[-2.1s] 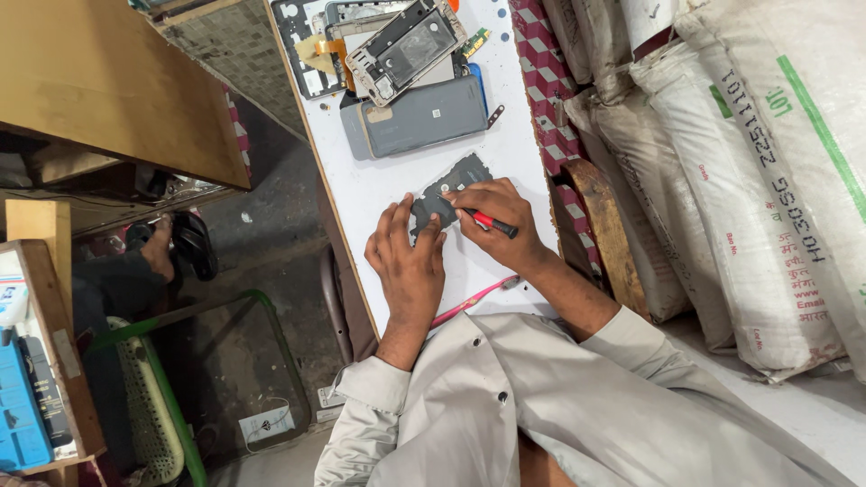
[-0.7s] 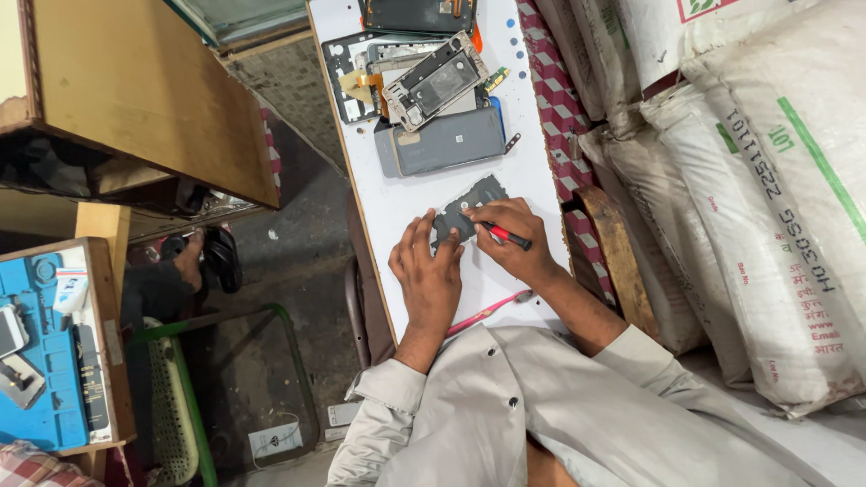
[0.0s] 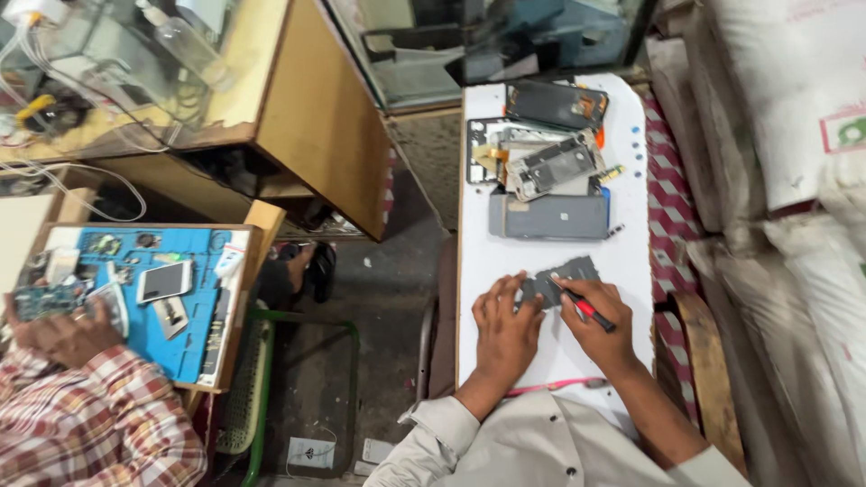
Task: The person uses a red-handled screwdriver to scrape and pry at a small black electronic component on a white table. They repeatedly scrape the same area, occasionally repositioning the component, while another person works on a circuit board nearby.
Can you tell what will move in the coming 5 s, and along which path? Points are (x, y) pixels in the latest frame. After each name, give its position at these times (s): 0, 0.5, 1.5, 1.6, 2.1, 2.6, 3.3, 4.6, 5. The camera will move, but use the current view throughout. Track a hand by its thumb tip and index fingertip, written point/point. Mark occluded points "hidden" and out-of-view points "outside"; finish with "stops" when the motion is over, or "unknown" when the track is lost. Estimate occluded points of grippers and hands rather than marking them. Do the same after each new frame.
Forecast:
red-handled screwdriver: (585, 307) (577, 308) (622, 315) (635, 324) (642, 329) (621, 329) (626, 325) stops
clear phone back panel with black coating: (555, 283) (553, 283) (549, 290) (549, 293) (563, 299) stops
left hand: (540, 316)/(540, 296) (542, 319)/(541, 299) (534, 320)/(535, 300) (531, 329)/(531, 306) (546, 334)/(539, 307) (532, 309)/(531, 303) (509, 296)/(513, 299) (569, 310)/(559, 281) (568, 310)/(558, 282)
right hand: (563, 300)/(561, 281) (558, 301)/(557, 287) (603, 296)/(594, 285) (617, 307)/(605, 300) (619, 310)/(612, 301) (596, 311)/(596, 309) (605, 306)/(619, 296) (605, 297)/(605, 298) (606, 297)/(606, 299)

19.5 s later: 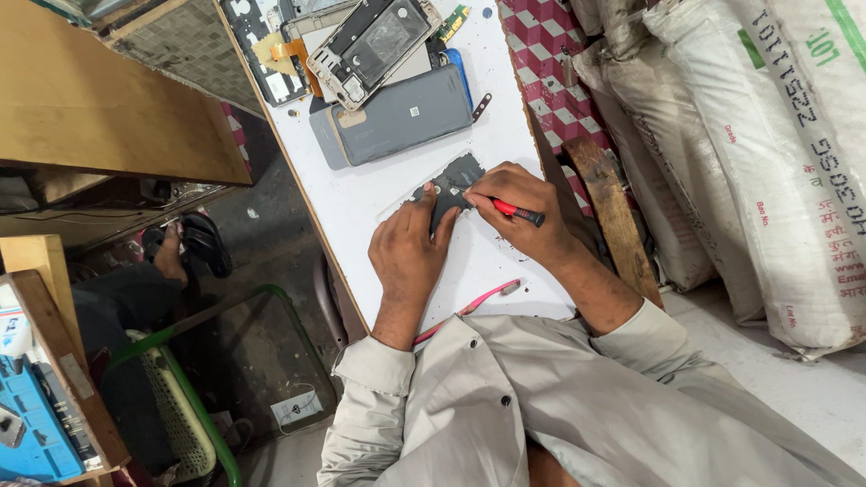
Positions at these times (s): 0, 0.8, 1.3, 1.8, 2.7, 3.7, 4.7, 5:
red-handled screwdriver: (503, 207) (503, 207) (507, 206) (504, 207) (503, 210) (501, 205) (516, 200) (522, 193)
clear phone back panel with black coating: (438, 193) (439, 194) (439, 193) (438, 193) (438, 195) (429, 205) (439, 223) (438, 225)
left hand: (454, 209)/(431, 192) (456, 211)/(431, 192) (456, 212)/(432, 193) (456, 211)/(431, 192) (454, 211)/(430, 194) (449, 217)/(421, 193) (445, 233)/(440, 227) (432, 235)/(436, 226)
right hand: (470, 198)/(473, 191) (469, 199)/(472, 194) (473, 199)/(474, 195) (470, 198)/(473, 194) (467, 201)/(471, 198) (469, 198)/(466, 194) (479, 208)/(474, 205) (490, 197)/(481, 195)

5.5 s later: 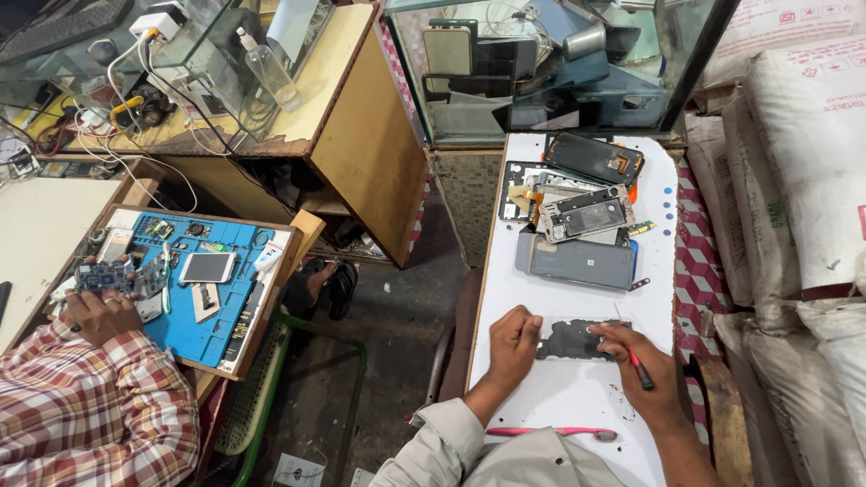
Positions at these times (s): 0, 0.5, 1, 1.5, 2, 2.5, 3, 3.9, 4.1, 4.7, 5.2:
left hand: (542, 314)/(532, 333) (500, 319)/(486, 299) (500, 336)/(475, 317) (486, 327)/(499, 336) (484, 327)/(495, 341) (487, 336)/(472, 320) (504, 342)/(473, 312) (503, 338)/(471, 310) (502, 338)/(471, 310) (497, 331)/(478, 318) (495, 330)/(481, 321)

